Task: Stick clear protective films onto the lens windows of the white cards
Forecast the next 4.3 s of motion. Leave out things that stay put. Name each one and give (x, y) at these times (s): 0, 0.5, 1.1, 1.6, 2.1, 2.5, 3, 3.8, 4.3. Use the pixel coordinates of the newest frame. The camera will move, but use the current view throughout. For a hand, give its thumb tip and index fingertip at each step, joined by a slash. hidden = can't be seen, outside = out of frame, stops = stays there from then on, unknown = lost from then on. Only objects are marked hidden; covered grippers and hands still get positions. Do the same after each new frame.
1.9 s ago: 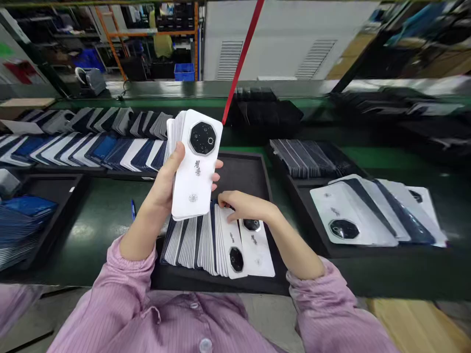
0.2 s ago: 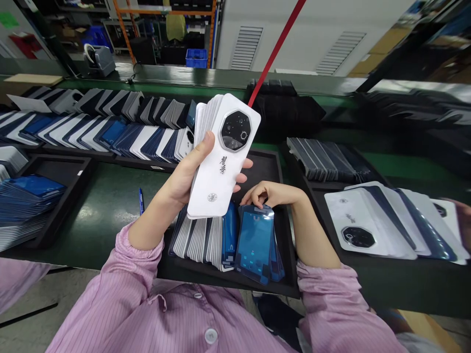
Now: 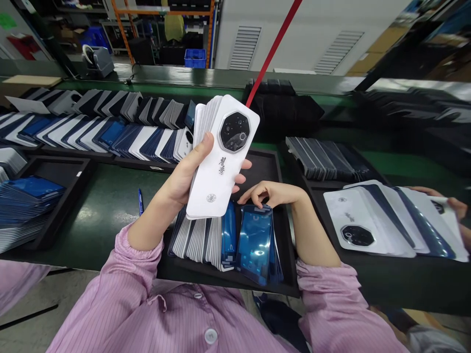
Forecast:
fanned stack of white phone back cards: (217, 158) (219, 160) (248, 194) (259, 201) (256, 201) (260, 199) (261, 201) (258, 202) (253, 204)
small bunch of white cards with blue backs: (255, 243) (236, 235) (254, 253) stops
white phone back card with black lens window: (222, 158) (227, 161) (255, 196) (263, 209) (265, 202) (265, 202) (264, 203) (265, 203) (260, 206)
clear protective lens film: (235, 131) (239, 135) (284, 170) (296, 188) (356, 168) (433, 141) (412, 145) (407, 147) (333, 186)
left hand: (210, 122)/(243, 145) (216, 125)/(245, 147) (266, 172)/(273, 190) (293, 197)/(279, 209) (246, 165)/(293, 183) (231, 174)/(294, 204) (233, 177)/(296, 214) (236, 169)/(295, 178) (262, 174)/(282, 199)
right hand: (260, 215)/(263, 210) (237, 207)/(232, 199) (301, 165)/(298, 163) (306, 175)/(306, 185) (466, 170)/outside (382, 167)/(443, 148) (371, 166)/(420, 152) (370, 167)/(418, 153) (323, 180)/(365, 157)

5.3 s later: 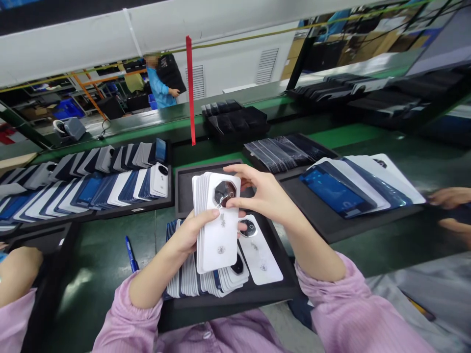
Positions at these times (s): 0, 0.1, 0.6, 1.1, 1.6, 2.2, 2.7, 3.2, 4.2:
fanned stack of white phone back cards: (213, 222) (213, 220) (203, 211) (195, 207) (205, 215) (208, 216) (191, 220) (191, 223) (194, 227)
white phone back card with black lens window: (222, 222) (222, 220) (250, 182) (256, 252) (239, 257) stops
white phone back card with black lens window: hidden hidden (204, 211) (192, 207) (202, 223) (206, 227) (190, 221) (192, 224) (191, 227)
clear protective lens film: (224, 193) (224, 192) (260, 162) (249, 229) (246, 231) stops
clear protective lens film: hidden hidden (199, 184) (190, 178) (206, 200) (218, 202) (241, 178) (277, 141) (263, 150)
left hand: (223, 210)/(237, 209) (226, 214)/(234, 204) (212, 201)/(214, 187) (175, 176)/(215, 185) (205, 200)/(229, 215) (220, 213)/(227, 226) (167, 197)/(220, 201) (160, 205)/(222, 212) (163, 203)/(224, 197)
right hand: (224, 202)/(223, 175) (224, 200)/(225, 177) (256, 173)/(272, 155) (252, 233)/(251, 222) (223, 191)/(215, 185) (231, 191)/(232, 197) (294, 160)/(309, 166) (284, 152)/(296, 156) (273, 156)/(286, 159)

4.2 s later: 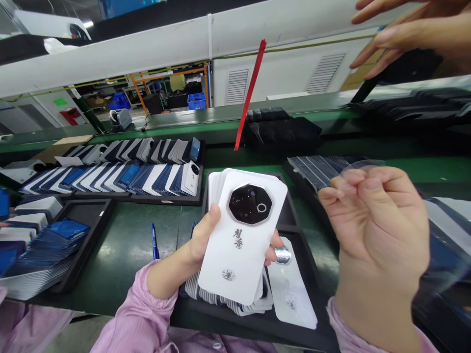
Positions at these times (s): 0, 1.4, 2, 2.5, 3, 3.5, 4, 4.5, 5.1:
fanned stack of white phone back cards: (239, 236) (247, 235) (246, 229) (243, 245) (223, 226) (227, 229) (251, 211) (247, 228) (243, 241)
white phone back card with black lens window: (242, 237) (255, 242) (250, 238) (260, 261) (290, 274) (293, 282) stops
white phone back card with black lens window: hidden hidden hidden hidden (227, 227) (231, 230) (260, 212) (252, 231) (245, 243)
clear protective lens film: (362, 172) (283, 220) (265, 212) (265, 217) (291, 243) (278, 249) stops
clear protective lens film: hidden hidden hidden hidden (231, 187) (244, 196) (254, 208) (264, 219) (267, 214)
left hand: (215, 205)/(274, 212) (253, 206)/(278, 236) (245, 208)/(276, 232) (279, 245)/(291, 199) (214, 190)/(252, 212) (210, 193)/(260, 223) (253, 229)/(267, 239) (260, 232)/(265, 239) (241, 213)/(270, 237)
right hand: (358, 180)/(369, 186) (290, 209)/(306, 191) (273, 218)/(290, 179) (266, 213)/(271, 190) (291, 245)/(297, 233) (281, 203)/(275, 198) unknown

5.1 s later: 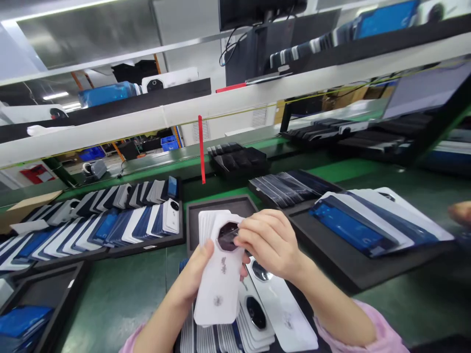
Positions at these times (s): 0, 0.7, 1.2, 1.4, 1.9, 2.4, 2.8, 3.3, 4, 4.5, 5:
fanned stack of white phone back cards: (219, 267) (209, 276) (207, 276) (210, 275) (221, 267) (221, 261) (219, 247) (201, 247) (220, 264) (220, 264) (212, 268)
white phone back card with black lens window: (222, 269) (217, 278) (214, 278) (216, 277) (226, 271) (225, 266) (238, 253) (278, 300) (270, 299) stops
clear protective lens film: (231, 235) (284, 195) (269, 207) (263, 216) (238, 238) (236, 239) (250, 228) (263, 269) (256, 270) stops
left hand: (210, 240)/(241, 257) (185, 246)/(238, 259) (184, 241)/(237, 257) (191, 235)/(239, 250) (219, 233)/(248, 254) (226, 239)/(244, 249) (235, 253)/(234, 235) (189, 215)/(222, 232) (225, 240)/(242, 264) (230, 242)/(241, 268) (194, 234)/(239, 252)
right hand: (236, 241)/(238, 242) (283, 202)/(294, 192) (275, 206)/(287, 199) (267, 213)/(275, 205) (242, 229)/(244, 214) (234, 238)/(236, 206) (248, 228)/(260, 218) (265, 269)/(257, 256) (235, 233)/(235, 234) (239, 233)/(238, 238) unknown

